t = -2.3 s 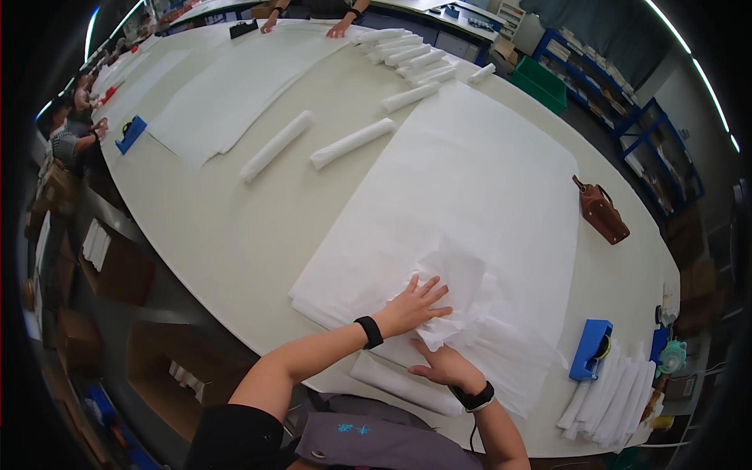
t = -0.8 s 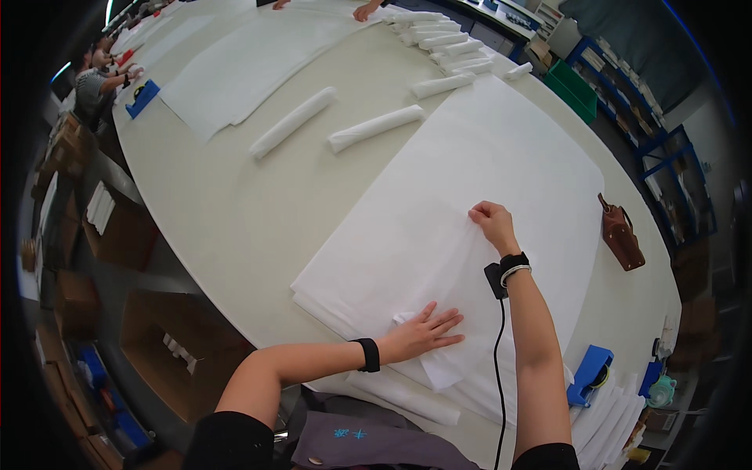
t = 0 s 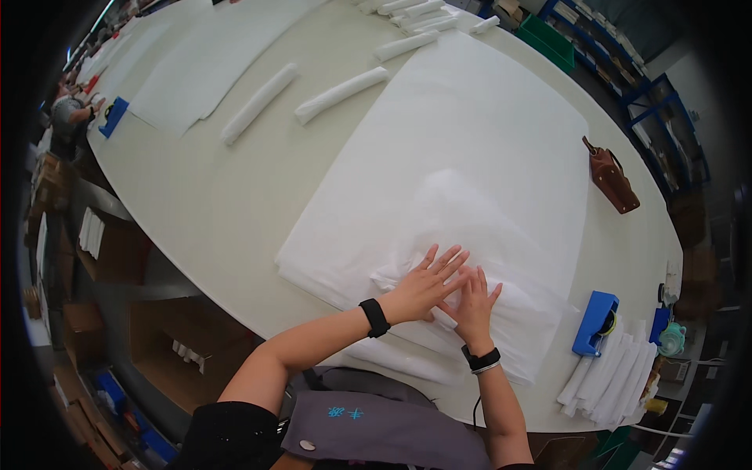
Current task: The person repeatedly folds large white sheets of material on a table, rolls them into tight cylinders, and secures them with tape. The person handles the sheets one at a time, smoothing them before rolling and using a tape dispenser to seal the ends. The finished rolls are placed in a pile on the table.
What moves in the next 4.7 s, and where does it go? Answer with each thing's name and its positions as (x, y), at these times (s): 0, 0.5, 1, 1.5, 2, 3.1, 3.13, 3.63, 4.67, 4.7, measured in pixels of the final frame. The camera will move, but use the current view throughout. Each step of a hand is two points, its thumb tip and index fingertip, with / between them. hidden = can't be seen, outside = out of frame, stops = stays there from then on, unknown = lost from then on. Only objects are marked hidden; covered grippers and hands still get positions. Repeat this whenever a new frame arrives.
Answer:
thin white wrapping sheet: (458, 264) (452, 291) (455, 291) (456, 292) (455, 294) (458, 288) (458, 287) (432, 268) (438, 269) (437, 272)
white rolled sheet: (399, 358) (399, 358) (399, 358) (397, 366) (401, 373) stops
left hand: (431, 304)/(469, 269) (432, 335)/(465, 291) (445, 336)/(462, 304) (444, 336)/(462, 305) (444, 336)/(459, 306) (440, 339)/(458, 312) (441, 339)/(458, 311) (417, 343)/(434, 317) (415, 334)/(447, 302) (415, 335)/(446, 302)
right hand: (434, 301)/(461, 268) (461, 319)/(477, 297) (508, 333)/(522, 322) (423, 387)/(434, 370) (513, 356)/(526, 329) (512, 335)/(522, 321) (506, 332)/(517, 316) (442, 314)/(453, 291) (501, 261)/(506, 246) (506, 261)/(513, 251)

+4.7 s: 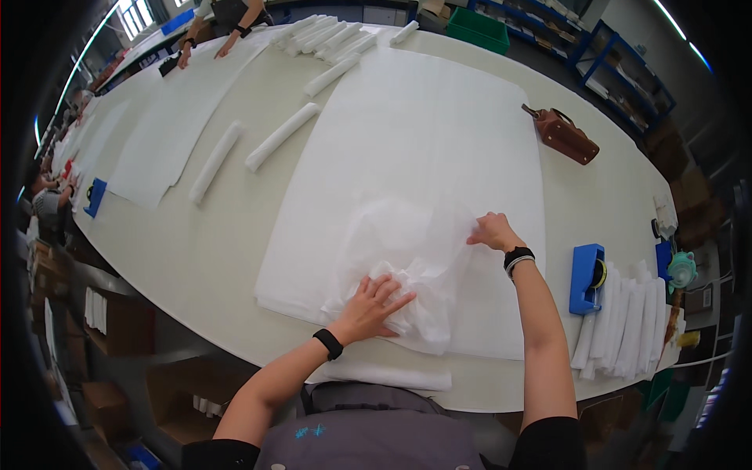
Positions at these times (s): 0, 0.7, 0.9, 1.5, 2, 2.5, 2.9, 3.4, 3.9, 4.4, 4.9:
right hand: (469, 243)/(474, 232) (412, 305)/(413, 285) (416, 303)/(417, 286) (474, 236)/(474, 231) (470, 214)/(474, 211) (417, 287)/(412, 264) (418, 269)/(416, 244) unknown

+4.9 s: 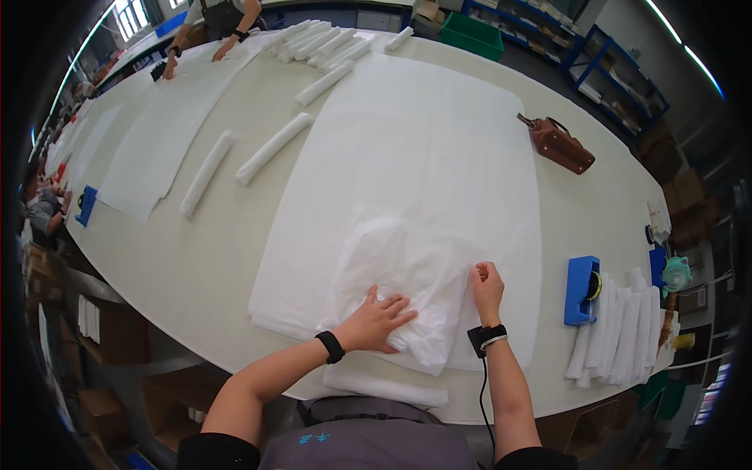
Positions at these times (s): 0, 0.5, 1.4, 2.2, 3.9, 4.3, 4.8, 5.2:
left hand: (395, 349)/(415, 312) (395, 345)/(413, 305) (376, 326)/(392, 310) (396, 331)/(398, 325) (402, 326)/(416, 304) (411, 319)/(416, 298) (360, 305)/(358, 287) (432, 305)/(449, 298)
right hand: (474, 269)/(477, 267) (387, 354)/(404, 303) (379, 339)/(386, 308) (439, 300)/(440, 278) (420, 296)/(418, 297) (413, 311)/(425, 291) (409, 312)/(419, 291) (417, 299)/(420, 288)

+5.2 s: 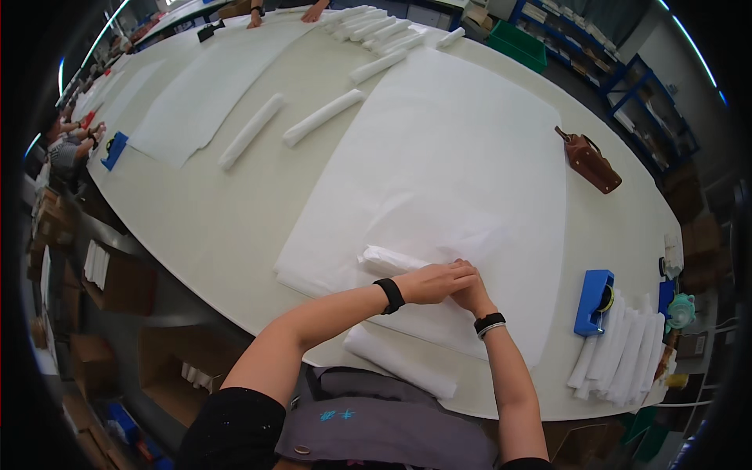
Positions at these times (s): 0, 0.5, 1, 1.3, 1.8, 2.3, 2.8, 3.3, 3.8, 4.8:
thin white wrapping sheet: (421, 258) (419, 261) (419, 258) (418, 257) (419, 258) (426, 253) (430, 241) (417, 242) (427, 241) (426, 235)
left hand: (456, 287)/(474, 282) (466, 242)/(473, 221) (482, 247)/(488, 231) (425, 299)/(433, 268) (402, 270)/(398, 244) (422, 271)/(422, 245) (431, 262)/(426, 239) (396, 251)/(386, 227) (449, 222)/(442, 201) (431, 252)/(432, 228)
right hand: (440, 282)/(444, 272) (429, 287)/(443, 274) (427, 288)/(439, 272) (432, 289)/(442, 272) (429, 278)/(440, 262) (430, 267)/(437, 257) (436, 253)/(442, 241) (436, 254)/(440, 241) (436, 255)/(438, 245) (440, 251)/(441, 236)

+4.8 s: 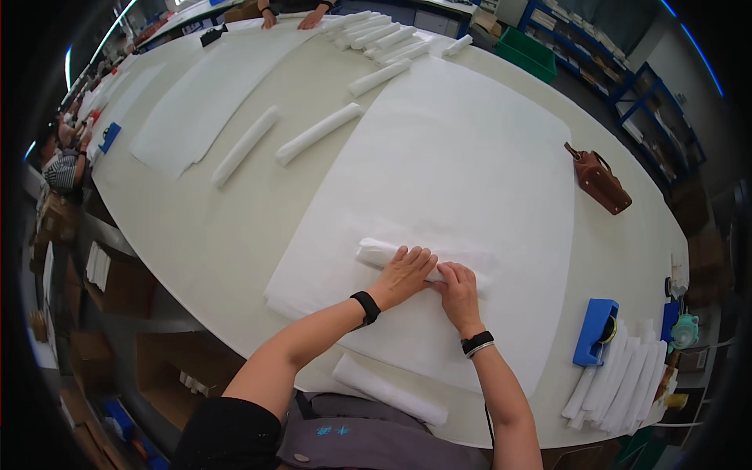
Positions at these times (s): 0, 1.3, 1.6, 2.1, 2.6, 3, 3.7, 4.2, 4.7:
thin white wrapping sheet: (425, 264) (430, 239) (443, 266) (418, 327) (409, 338) (367, 405) (468, 415) (447, 398) (399, 409)
left hand: (430, 282)/(432, 257) (394, 235)/(402, 224) (313, 203)/(319, 191) (385, 343)/(402, 320) (291, 304)/(306, 287) (380, 449)/(401, 395) (445, 453)/(458, 420) (388, 409)/(397, 388) (404, 445)/(414, 392)
right hand: (440, 282)/(441, 266) (450, 260)/(452, 242) (475, 297)/(471, 286) (430, 351)/(425, 311) (453, 376)/(444, 351) (431, 411)/(411, 390) (586, 415)/(616, 390) (506, 392)/(504, 388) (446, 388)/(439, 388)

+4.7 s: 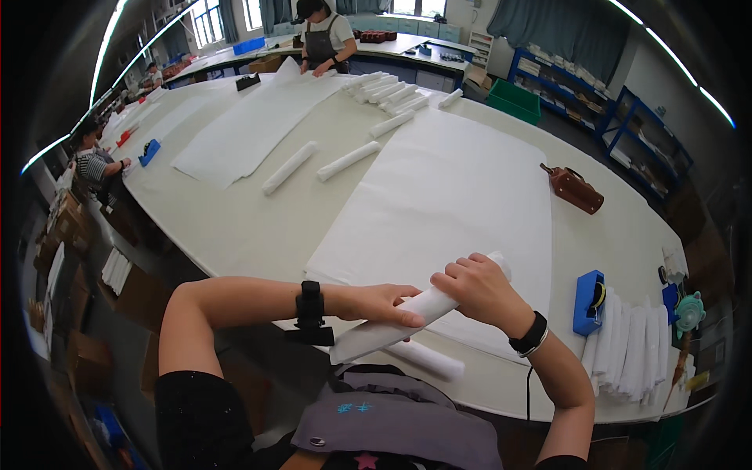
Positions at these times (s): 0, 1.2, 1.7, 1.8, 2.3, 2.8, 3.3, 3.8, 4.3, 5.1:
thin white wrapping sheet: (417, 311) (372, 305) (368, 307) (368, 304) (383, 303) (415, 293) (419, 283) (416, 279) (418, 279) (433, 289)
piece of clear tape: hidden hidden (591, 317) (590, 319) (587, 328) (545, 317) (445, 288) (431, 278) stops
left hand: (424, 326)/(428, 309) (378, 333)/(372, 309) (376, 338)/(370, 313) (375, 336)/(368, 311) (392, 335)/(386, 311) (427, 320)/(422, 304) (421, 317)/(421, 293) (416, 316)/(418, 291) (422, 317)/(426, 291) (425, 322)/(442, 313)
right hand: (452, 293)/(446, 285) (586, 313)/(587, 318) (593, 312)/(591, 315) (591, 317)/(592, 318) (587, 329)/(595, 329) (550, 304)/(557, 297) (441, 282)/(450, 267) (429, 276)/(441, 262) (432, 275)/(445, 265) (470, 273)/(452, 254)

